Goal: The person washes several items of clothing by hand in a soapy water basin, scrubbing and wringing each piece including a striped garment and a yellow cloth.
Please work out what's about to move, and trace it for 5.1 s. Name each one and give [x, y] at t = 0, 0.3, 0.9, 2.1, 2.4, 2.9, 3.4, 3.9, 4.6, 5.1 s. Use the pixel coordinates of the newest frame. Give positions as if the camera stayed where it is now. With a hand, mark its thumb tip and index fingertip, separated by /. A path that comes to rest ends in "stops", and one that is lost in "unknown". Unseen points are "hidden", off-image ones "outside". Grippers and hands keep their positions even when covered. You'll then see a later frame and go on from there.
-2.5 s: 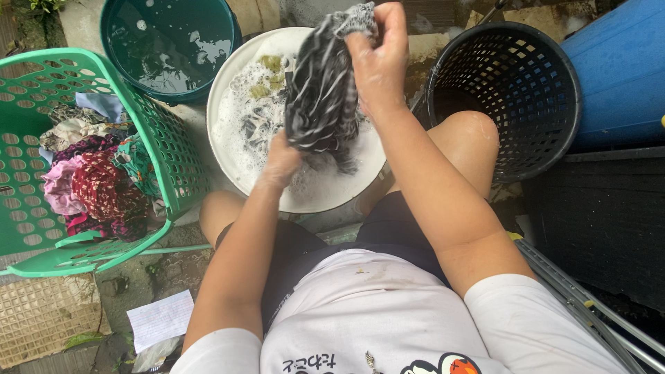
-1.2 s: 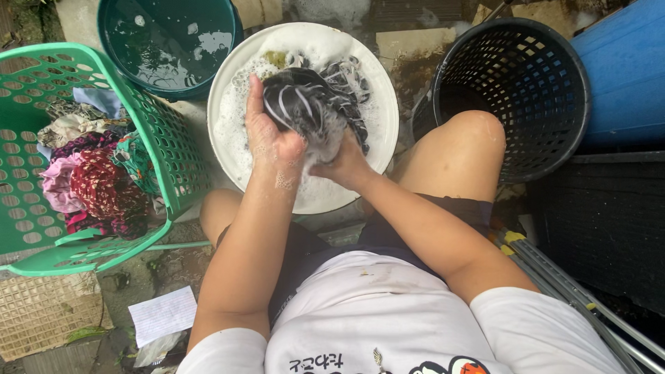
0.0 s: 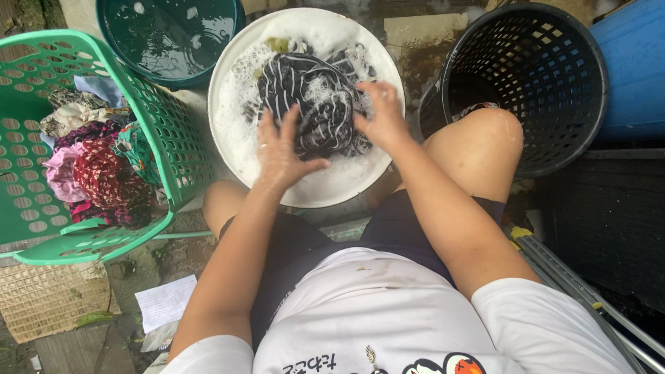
black garment with white stripes: [310, 104] [301, 102] [300, 98] [340, 50] [300, 63] [295, 86] [340, 114] [297, 104] [314, 132] [308, 148]
left hand: [326, 168]/[293, 107] [311, 172]/[296, 122] [299, 161]/[293, 144] [298, 145]/[250, 66] [310, 81]/[314, 67] [262, 76]/[291, 67] [291, 94]/[307, 73] [248, 86]/[266, 67] [319, 72]/[333, 81] [310, 99]/[309, 105]
right hand: [356, 122]/[363, 93] [342, 165]/[338, 140] [344, 162]/[344, 162] outside/[354, 9] [364, 21]/[325, 44] [384, 94]/[339, 87] [380, 76]/[346, 78] [393, 87]/[334, 80] [310, 192]/[324, 155] [309, 183]/[308, 170]

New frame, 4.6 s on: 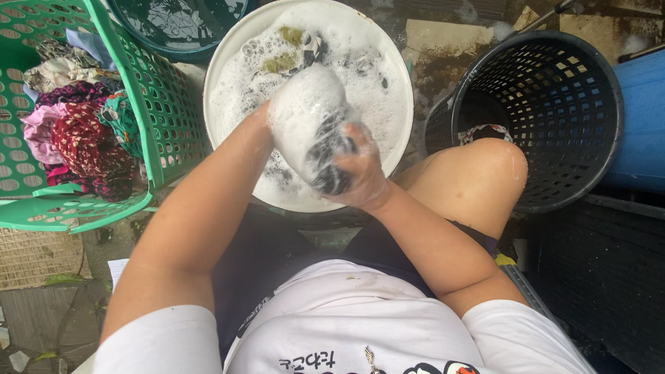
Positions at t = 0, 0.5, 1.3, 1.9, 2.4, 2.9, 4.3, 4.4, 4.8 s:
black garment with white stripes: [317, 133] [309, 145] [66, 77] stops
gray garment with black spots: hidden hidden hidden hidden [309, 113] [311, 83] [304, 112] [315, 102] [331, 146]
left hand: [330, 72]/[343, 82] [317, 96]/[315, 101] [127, 107]/[171, 93] [303, 148]/[286, 119] [316, 126]/[314, 110] [239, 68]/[253, 63] [297, 103]/[319, 103] [309, 105]/[327, 104] [334, 124]/[341, 129]
right hand: [305, 192]/[324, 158] [304, 180]/[305, 168] [319, 153]/[318, 131] [352, 154]/[346, 129] [326, 144]/[341, 98] [357, 72]/[349, 54] [276, 158]/[290, 160] [284, 136]/[294, 137] [338, 108]/[342, 119]

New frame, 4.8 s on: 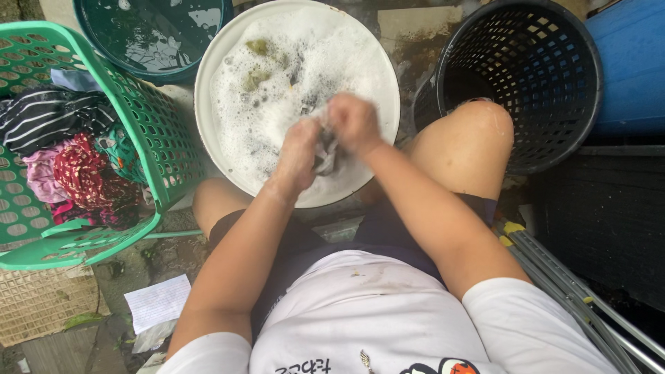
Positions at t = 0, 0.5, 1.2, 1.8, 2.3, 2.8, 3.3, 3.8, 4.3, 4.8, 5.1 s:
gray garment with black spots: [326, 143] [303, 141] [311, 127] [307, 133] [310, 155] [316, 123] [293, 125] [323, 127] [299, 126] [326, 140] [297, 118]
left hand: [324, 121]/[332, 125] [287, 119]/[294, 114] [286, 109]/[294, 103] [287, 95]/[304, 91] [297, 116]/[311, 110] [316, 133]/[313, 124] [294, 111]/[314, 105] [290, 117]/[310, 119] [274, 102]/[302, 104] [305, 111]/[323, 111] [274, 114]/[250, 107]
right hand: [326, 104]/[332, 115] [293, 145]/[292, 131] [321, 114]/[323, 83] [290, 151]/[291, 155] [306, 119]/[318, 116] [321, 127]/[325, 86] [284, 129]/[286, 120] [344, 92]/[351, 46] [283, 172]/[283, 170] [331, 88]/[345, 96] [342, 79]/[367, 65]

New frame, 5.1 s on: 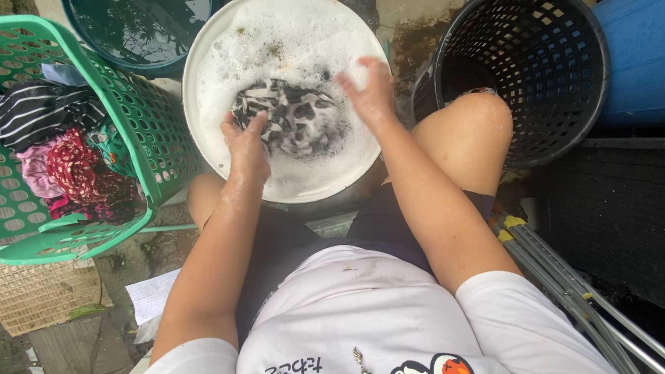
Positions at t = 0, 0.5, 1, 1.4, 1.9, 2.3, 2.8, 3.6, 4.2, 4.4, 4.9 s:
gray garment with black spots: [289, 116] [307, 126] [310, 104] [303, 114] [303, 108] [291, 110] [287, 109] [311, 130] [316, 123] [339, 107] [316, 119]
left hand: [264, 112]/[241, 105] [295, 107]/[313, 112] [261, 99]/[264, 93] [272, 144]/[266, 124] [270, 81]/[294, 74] [201, 105]/[249, 86] [218, 94]/[242, 79] [322, 127]/[316, 111] [301, 104]/[328, 94] [306, 104]/[322, 88] [292, 107]/[311, 103]
right hand: [333, 75]/[359, 61] [295, 103]/[306, 114] [372, 52]/[393, 36] [330, 110]/[322, 92] [275, 106]/[292, 85] [340, 78]/[346, 81] [314, 114]/[316, 62] [305, 129]/[294, 110] [314, 65]/[317, 79] [335, 55]/[365, 24] [293, 154]/[295, 145]

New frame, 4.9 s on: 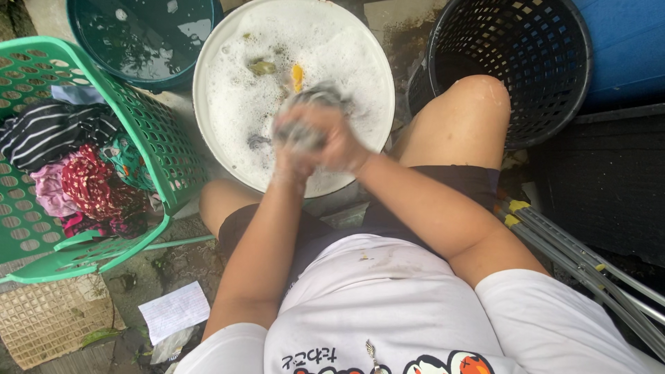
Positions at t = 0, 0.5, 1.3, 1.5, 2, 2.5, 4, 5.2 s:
gray garment with black spots: [310, 117] [338, 102] [309, 110] [313, 111] [279, 94] [286, 121] [279, 81] [306, 106]
left hand: [286, 108]/[304, 104] [349, 156]/[337, 138] [276, 92]/[298, 80] [288, 95]/[303, 95] [210, 55]/[251, 58] [267, 105]/[280, 99] [273, 158]/[271, 153] [291, 117]/[286, 109]
right hand: [290, 152]/[291, 144] [358, 62]/[373, 84] [272, 138]/[272, 123] [297, 78]/[312, 86] [310, 152]/[307, 105] [264, 174]/[266, 148] [339, 131]/[331, 103] [334, 68]/[343, 70]

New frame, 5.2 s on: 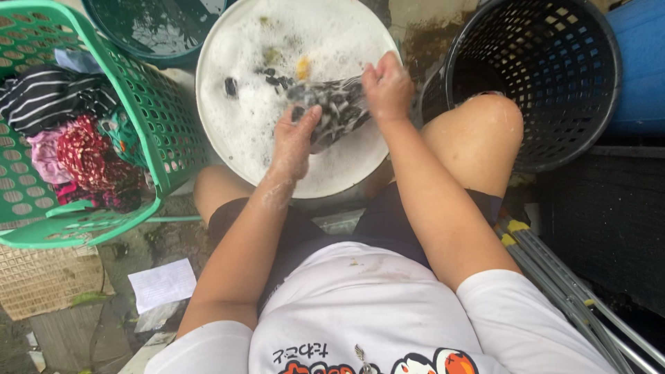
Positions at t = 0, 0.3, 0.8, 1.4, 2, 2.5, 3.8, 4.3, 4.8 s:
gray garment with black spots: [330, 107] [307, 120] [322, 126] [326, 134] [316, 141] [322, 99] [310, 102] [318, 102] [315, 45]
left hand: [315, 117]/[310, 108] [282, 112]/[285, 110] [313, 107]/[323, 113] [316, 142]/[312, 140] [317, 103]/[326, 112] [275, 108]/[274, 102] [324, 173]/[309, 110] [309, 147]/[304, 145] outside
right hand: [363, 72]/[372, 76] [312, 137]/[323, 130] [290, 158]/[306, 156] [335, 115]/[349, 98] [285, 183]/[297, 182] [327, 144]/[331, 118] [333, 163]/[332, 115] [353, 142]/[355, 141] outside

